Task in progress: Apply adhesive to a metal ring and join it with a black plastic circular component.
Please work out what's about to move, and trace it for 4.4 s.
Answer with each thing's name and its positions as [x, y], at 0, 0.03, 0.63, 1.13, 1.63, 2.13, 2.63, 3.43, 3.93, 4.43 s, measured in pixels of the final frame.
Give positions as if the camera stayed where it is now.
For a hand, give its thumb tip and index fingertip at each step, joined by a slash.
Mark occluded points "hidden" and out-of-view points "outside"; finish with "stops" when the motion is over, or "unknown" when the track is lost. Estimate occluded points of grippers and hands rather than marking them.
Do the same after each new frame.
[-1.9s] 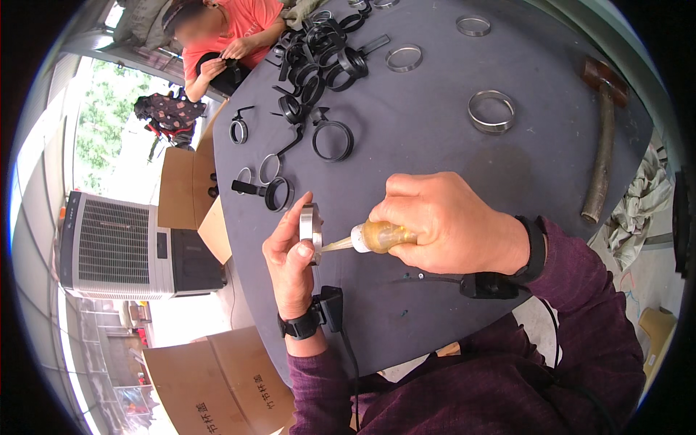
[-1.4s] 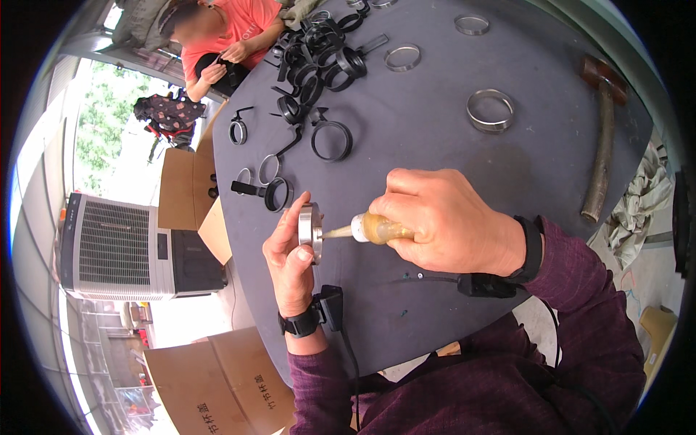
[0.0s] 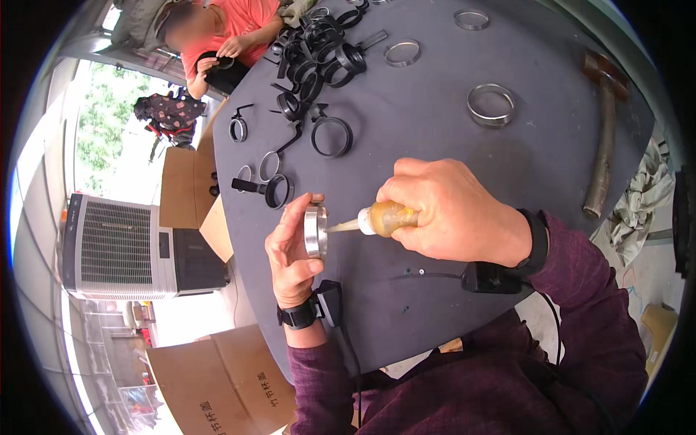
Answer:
squeeze bottle of amber glue: [386, 219] [386, 222] [388, 199] [405, 148] [412, 163] [446, 105] [418, 143] [416, 159] [416, 168] [410, 189]
silver metal ring: [315, 231] [315, 231] [268, 200] [250, 136] [266, 136] stops
silver metal ring: [492, 102] [492, 102] [492, 102] [492, 102] [492, 102] [440, 113] [378, 131] [344, 192] [351, 192] [367, 229]
left hand: [319, 268]/[307, 193] [319, 269]/[307, 194] [275, 222]/[258, 169] [266, 135]/[251, 141] [461, 121]/[459, 93] [440, 99]/[442, 100] [386, 145]/[390, 146] [310, 192]/[329, 206] [327, 189]/[352, 179] [395, 235]/[370, 169]
right hand: [400, 225]/[404, 217] [401, 225]/[404, 217] [398, 220]/[389, 190] [391, 178]/[396, 125] [393, 206]/[398, 123] [421, 125]/[437, 81] [409, 152]/[396, 133] [414, 157]/[387, 133] [429, 170]/[377, 163] [414, 195]/[375, 181]

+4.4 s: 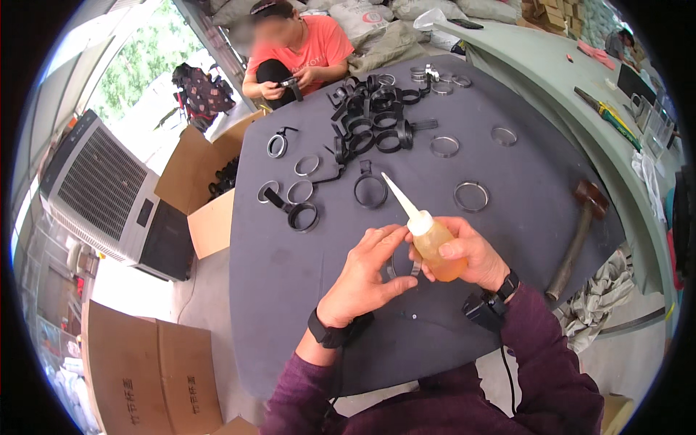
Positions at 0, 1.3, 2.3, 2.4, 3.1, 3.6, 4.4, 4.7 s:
squeeze bottle of amber glue: [437, 247] [430, 248] [420, 250] [420, 249] [420, 246] [416, 257] stops
silver metal ring: [405, 264] [396, 251] [323, 246] [320, 244] [360, 251] [384, 265] [336, 241] [343, 246]
left hand: [406, 280]/[409, 225] [392, 268]/[386, 216] [298, 252]/[323, 207] [291, 245]/[320, 206] [333, 226]/[371, 230] [365, 232]/[395, 231] [320, 230]/[340, 218] [334, 234]/[346, 225]
right hand: [442, 251]/[411, 235] [435, 250]/[411, 231] [419, 269]/[418, 233] [419, 268]/[420, 232] [420, 267]/[413, 231] [419, 263]/[399, 244] [416, 267]/[412, 237] [418, 266]/[411, 240]

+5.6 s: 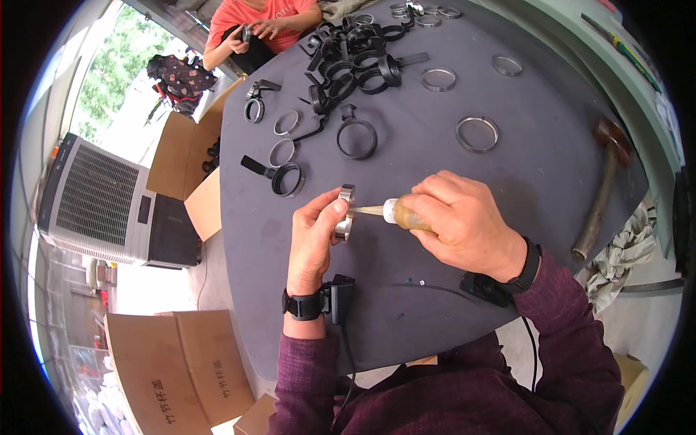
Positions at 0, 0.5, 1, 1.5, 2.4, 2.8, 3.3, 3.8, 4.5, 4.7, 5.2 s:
squeeze bottle of amber glue: [409, 212] [409, 212] [413, 224] [413, 224] [418, 223] [419, 220] [431, 188] [461, 158] [507, 139] [502, 146] [508, 130]
silver metal ring: [345, 212] [346, 212] [345, 211] [347, 213] [349, 212] [349, 209] [287, 188] [245, 175] stops
left hand: [342, 201]/[348, 191] [346, 201]/[350, 192] [344, 214]/[350, 182] [350, 221]/[351, 180] [350, 231]/[351, 181] [348, 230]/[351, 176] [267, 193]/[276, 169] [252, 174]/[240, 177] [412, 92]/[428, 66] [442, 95]/[453, 69] [434, 111]/[420, 71]
right hand: [418, 222]/[420, 215] [414, 218]/[421, 218] [424, 232]/[420, 217] [425, 228]/[423, 217] [423, 232]/[426, 217] [424, 229]/[427, 213] [420, 205]/[420, 161] [443, 167]/[456, 129] [506, 129]/[503, 104] [505, 136]/[503, 107] [504, 118]/[501, 98]

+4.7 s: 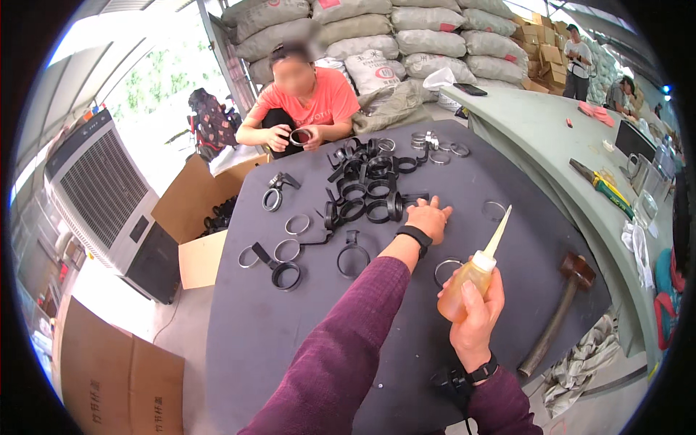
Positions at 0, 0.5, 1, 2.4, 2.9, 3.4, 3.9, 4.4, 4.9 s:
squeeze bottle of amber glue: [465, 288] [474, 276] [404, 320] [395, 333] [379, 339] [373, 345] stops
silver metal ring: [437, 215] [422, 228] [337, 328] [361, 342] [292, 325] [304, 328] [316, 331] [322, 332] [323, 332]
left hand: [434, 230]/[449, 207] [423, 250]/[420, 212] [321, 341]/[341, 290] [373, 378]/[366, 310] [290, 348]/[293, 293] [303, 356]/[304, 299] [316, 360]/[313, 302] [320, 362]/[315, 303] [322, 362]/[316, 304]
right hand: [468, 282]/[475, 257] [472, 267]/[475, 249] [398, 323]/[392, 296] [399, 323]/[373, 320] [381, 355]/[377, 323] [377, 356]/[374, 336] [382, 347]/[379, 343] [385, 349]/[387, 347] [385, 348]/[383, 338]

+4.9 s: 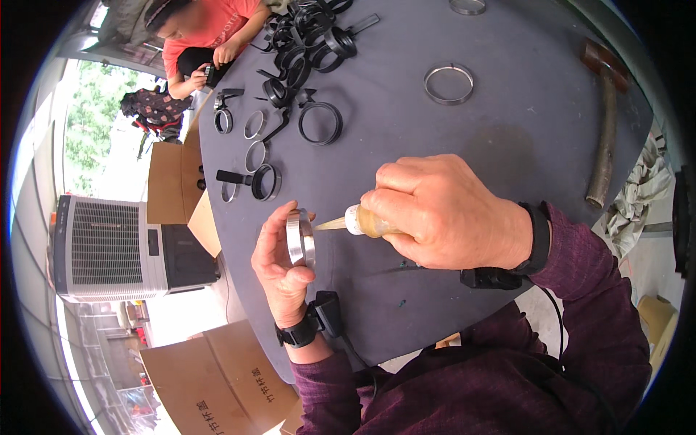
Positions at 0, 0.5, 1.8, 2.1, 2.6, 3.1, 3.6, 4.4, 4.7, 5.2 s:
squeeze bottle of amber glue: [371, 221] [379, 234] [378, 213] [378, 216] [382, 230] [382, 223] [384, 222] [400, 180] [398, 158] [406, 153]
silver metal ring: [300, 238] [298, 237] [299, 234] [301, 236] [303, 238] [306, 237] [307, 239] [250, 213] [218, 211] [222, 215]
left hand: [313, 280]/[291, 203] [308, 278]/[285, 203] [321, 277]/[270, 193] [326, 277]/[271, 192] [330, 278]/[268, 194] [332, 279]/[265, 194] [336, 280]/[268, 196] [225, 230]/[230, 198] [199, 233]/[209, 207] [209, 235]/[207, 207]
right hand: [395, 222]/[382, 210] [396, 237]/[381, 222] [399, 219]/[399, 209] [397, 219]/[400, 210] [399, 235]/[383, 217] [402, 227]/[407, 220] [402, 226]/[405, 217] [393, 208]/[379, 163] [390, 177]/[374, 131] [403, 151]/[384, 122]

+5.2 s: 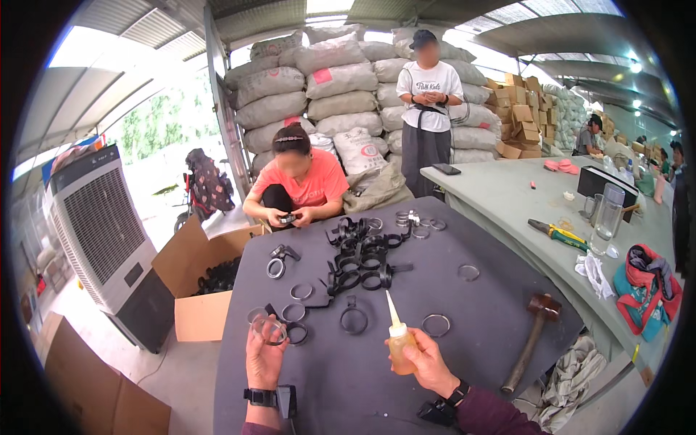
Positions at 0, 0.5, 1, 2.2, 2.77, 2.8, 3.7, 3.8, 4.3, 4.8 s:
squeeze bottle of amber glue: [402, 349] [407, 344] [413, 343] [436, 327] [433, 326] [433, 326] [430, 327] [427, 326] [419, 330] [420, 331]
silver metal ring: [271, 330] [257, 325] [281, 293] [412, 187] [422, 179] [424, 168] hidden hidden hidden hidden
left hand: [257, 334]/[259, 317] [261, 335]/[249, 308] [281, 295]/[272, 278] [410, 165]/[405, 184] [416, 154]/[418, 179] [414, 152]/[417, 178] [384, 286]/[387, 302] [380, 311]/[380, 329] [369, 343]/[366, 358] [370, 343]/[367, 357]
right hand: [404, 347]/[396, 332] [406, 349]/[401, 326] [410, 348]/[407, 326] [437, 329]/[434, 309] [433, 329]/[432, 308] [432, 329]/[432, 308] [427, 330]/[426, 309] [425, 330]/[425, 309] [415, 332]/[416, 314] [416, 334]/[415, 315]

